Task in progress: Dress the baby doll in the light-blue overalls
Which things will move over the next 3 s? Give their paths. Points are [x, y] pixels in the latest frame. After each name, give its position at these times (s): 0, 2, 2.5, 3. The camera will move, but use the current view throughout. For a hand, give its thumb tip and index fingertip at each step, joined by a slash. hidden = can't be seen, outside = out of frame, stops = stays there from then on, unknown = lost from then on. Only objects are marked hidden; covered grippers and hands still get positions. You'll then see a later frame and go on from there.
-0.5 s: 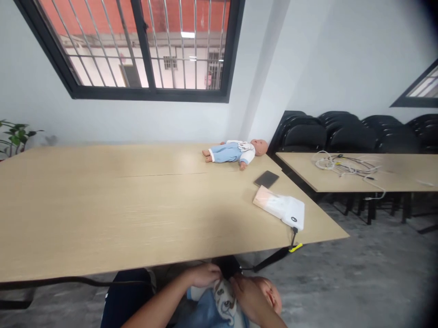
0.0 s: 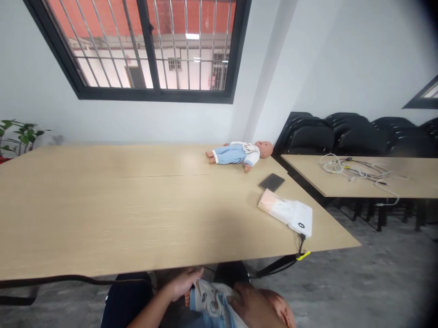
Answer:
baby doll in white top: [233, 312] hidden outside [246, 309]
light-blue overalls: [209, 314] hidden [172, 324] [172, 324]

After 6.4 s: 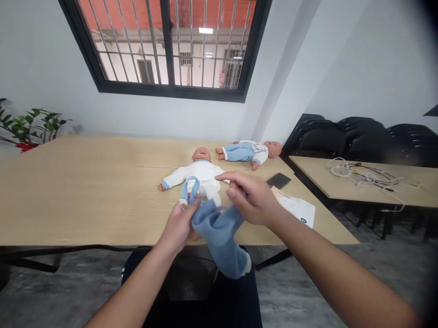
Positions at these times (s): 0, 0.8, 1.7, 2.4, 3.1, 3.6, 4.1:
light-blue overalls: [220, 232] [198, 223] [215, 247] [213, 201] [227, 269] [220, 231] [219, 224]
left hand: [197, 196]/[198, 191] [176, 186]/[186, 190] [197, 255]/[193, 246] [190, 199]/[183, 198] [202, 252]/[208, 264] [204, 223]/[204, 201] [200, 216]/[201, 210]
right hand: [227, 190]/[217, 181] [224, 206]/[211, 194] [227, 238]/[218, 230] [235, 188]/[235, 186] [256, 260]/[244, 256] [219, 200]/[221, 209] [228, 197]/[232, 206]

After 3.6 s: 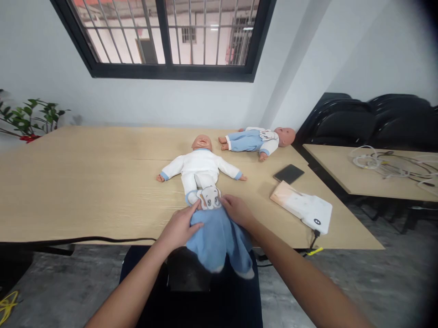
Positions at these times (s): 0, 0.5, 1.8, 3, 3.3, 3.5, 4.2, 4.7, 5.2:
light-blue overalls: [218, 235] [216, 231] [217, 232] [206, 232] [200, 232] [195, 231] stops
left hand: [202, 223]/[202, 199] [196, 216]/[197, 209] [199, 210]/[201, 208] [181, 198]/[184, 199] [177, 193]/[179, 194] [178, 187]/[179, 188] [176, 204]/[178, 203] [178, 200]/[182, 201] [179, 198]/[184, 198]
right hand: [219, 197]/[222, 207] [229, 195]/[233, 205] unknown

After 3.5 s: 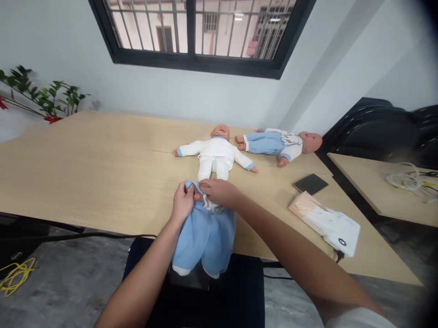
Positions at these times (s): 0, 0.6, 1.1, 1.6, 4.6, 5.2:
left hand: [192, 184]/[193, 186] [189, 203]/[192, 202] [192, 199]/[195, 200] [193, 197]/[197, 197] [190, 189]/[195, 190] [198, 182]/[199, 185]
right hand: [206, 194]/[199, 191] [203, 195]/[197, 195] [203, 200]/[206, 206] [208, 198]/[207, 197] [208, 204]/[200, 206] [211, 198]/[210, 200]

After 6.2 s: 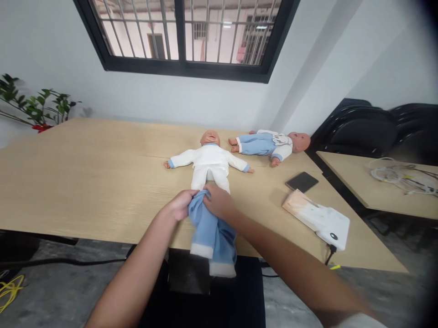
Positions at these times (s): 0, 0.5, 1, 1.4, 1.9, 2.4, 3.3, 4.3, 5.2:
light-blue overalls: [212, 232] [212, 244] [209, 245] [198, 225] [202, 214] [202, 218] [204, 231] [207, 237] [211, 228]
left hand: [203, 189]/[206, 194] [194, 207]/[194, 206] [187, 216]/[191, 216] [191, 194]/[192, 191] unknown
right hand: [205, 194]/[203, 192] [208, 209]/[207, 206] [211, 215]/[206, 207] [206, 197]/[202, 196] [202, 182]/[204, 180] [221, 201]/[222, 202] [235, 219]/[230, 220] [217, 195]/[224, 207] unknown

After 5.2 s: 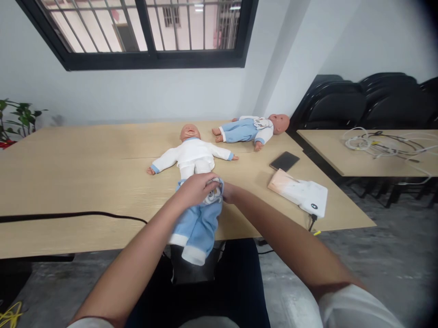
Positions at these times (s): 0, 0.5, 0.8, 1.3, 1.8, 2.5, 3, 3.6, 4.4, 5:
baby doll in white top: [195, 154] [195, 154] [195, 154] [195, 154] [195, 154] [195, 153] [195, 153] [195, 152] [198, 169] [197, 158]
light-blue overalls: [199, 219] [201, 216] [200, 218] [203, 216] [202, 208] [202, 187] [202, 188] [201, 188] [207, 209] [204, 190]
left hand: [218, 182]/[220, 186] [213, 171]/[212, 171] [205, 195]/[202, 185] [201, 186]/[203, 182] [198, 173]/[203, 169] [191, 161]/[192, 157] [191, 185]/[174, 175] [190, 171]/[190, 172] [184, 191]/[182, 190] [185, 174]/[186, 173]

